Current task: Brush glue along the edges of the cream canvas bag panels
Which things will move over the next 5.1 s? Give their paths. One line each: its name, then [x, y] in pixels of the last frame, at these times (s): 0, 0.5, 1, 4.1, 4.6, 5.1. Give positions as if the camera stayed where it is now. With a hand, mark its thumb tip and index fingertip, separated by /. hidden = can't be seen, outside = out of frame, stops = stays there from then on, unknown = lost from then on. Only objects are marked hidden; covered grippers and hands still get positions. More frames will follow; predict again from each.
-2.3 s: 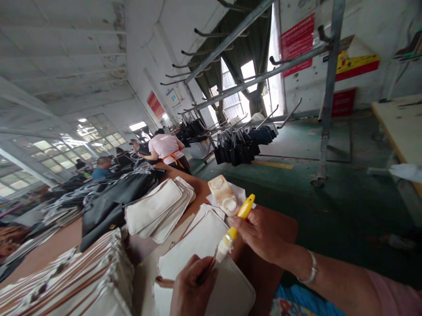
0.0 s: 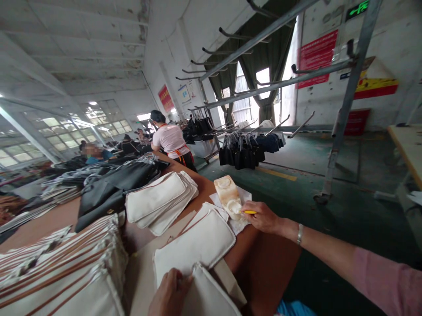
yellow glue brush: [245, 212] [260, 210] [233, 254] [244, 250] [253, 239] [269, 234]
cream canvas bag panel: [204, 298] outside outside outside [101, 265] [101, 265]
cream canvas bag panel: [194, 245] [194, 245] [194, 245] [194, 245] [202, 241] [206, 240]
left hand: [186, 275]/[182, 284] [195, 281]/[192, 290] [211, 303]/[213, 295] [57, 311]/[44, 315] [189, 222]/[190, 222] [206, 216]/[202, 222]
right hand: [242, 213]/[241, 215] [256, 207]/[257, 215] [228, 244]/[233, 251] [238, 235]/[247, 248] [251, 222]/[252, 231] [267, 218]/[265, 230]

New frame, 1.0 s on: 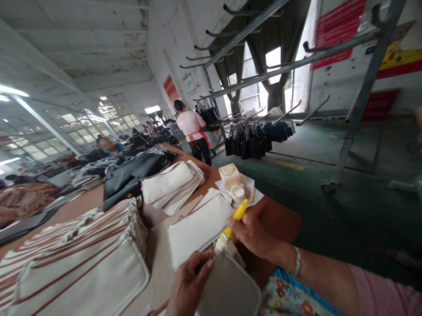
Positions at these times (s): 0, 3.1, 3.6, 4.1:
yellow glue brush: [232, 225] [243, 225] [251, 215] [266, 211]
cream canvas bag panel: [221, 290] [93, 271] [128, 230] [128, 230]
cream canvas bag panel: [199, 228] [199, 228] [207, 218] [211, 218]
left hand: [214, 260]/[216, 257] [99, 263]/[91, 265] [196, 203]/[197, 204] [211, 199]/[208, 204]
right hand: [228, 217]/[232, 223] [239, 213]/[246, 223] [249, 202]/[251, 210] [264, 197]/[263, 208]

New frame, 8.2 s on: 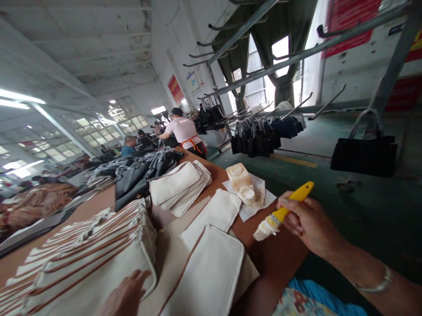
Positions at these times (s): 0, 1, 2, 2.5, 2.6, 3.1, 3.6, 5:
yellow glue brush: [284, 212] [243, 216] [259, 209] [275, 235] [272, 222] [266, 241] [277, 228] [251, 181]
cream canvas bag panel: [206, 276] [236, 279] [257, 291] [256, 297] [256, 298] [256, 304] [229, 294] [136, 240]
left hand: [150, 283]/[151, 278] [220, 251]/[223, 243] [240, 271]/[238, 269] unknown
right hand: [281, 199]/[283, 208] [236, 208]/[243, 215] [255, 199]/[257, 206] [261, 227]/[270, 238] [263, 220]/[268, 228] [260, 234]/[268, 242] [271, 217]/[290, 234] [247, 184]/[246, 186]

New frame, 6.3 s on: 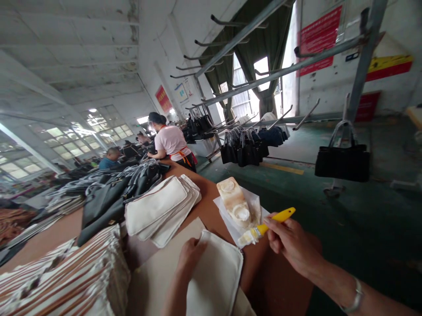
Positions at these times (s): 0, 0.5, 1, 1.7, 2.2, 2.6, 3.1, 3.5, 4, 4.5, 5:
yellow glue brush: [266, 226] [259, 230] [272, 240] [283, 242] [294, 287] [291, 284] [352, 215] [294, 237] [272, 257] [252, 255] [257, 259]
cream canvas bag panel: [211, 279] [236, 303] outside outside outside outside [188, 305] outside outside outside outside
left hand: [206, 242]/[203, 248] [224, 264]/[222, 268] [237, 288]/[231, 287] outside/[250, 314] outside outside outside/[115, 308] unknown
right hand: [267, 217]/[267, 228] [257, 218]/[257, 228] [264, 233]/[268, 246] [275, 236]/[276, 245] [276, 269]/[289, 278] [277, 261]/[287, 271] [349, 193]/[357, 209] [291, 219]/[297, 230] [267, 240]/[278, 252] [245, 243]/[252, 252] [245, 249]/[254, 262]

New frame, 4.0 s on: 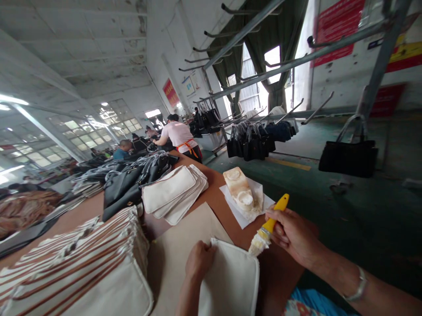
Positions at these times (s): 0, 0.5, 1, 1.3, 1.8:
yellow glue brush: [269, 226] [253, 221] [256, 223] [263, 213] [269, 232]
cream canvas bag panel: [228, 281] [248, 285] [264, 291] [268, 294] [270, 305]
left hand: [214, 246]/[211, 254] [233, 255]/[231, 255] [246, 265]/[242, 263] [245, 268]/[242, 275] [248, 279]/[253, 291]
right hand: [266, 212]/[274, 222] [247, 212]/[252, 220] [247, 215]/[254, 225] [256, 205]/[260, 214] [256, 227]/[267, 236]

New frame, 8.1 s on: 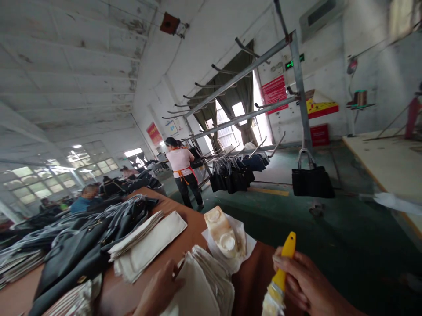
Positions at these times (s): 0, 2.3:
yellow glue brush: [280, 275] [237, 234]
right hand: [274, 255]/[278, 273] [233, 236]/[233, 240]

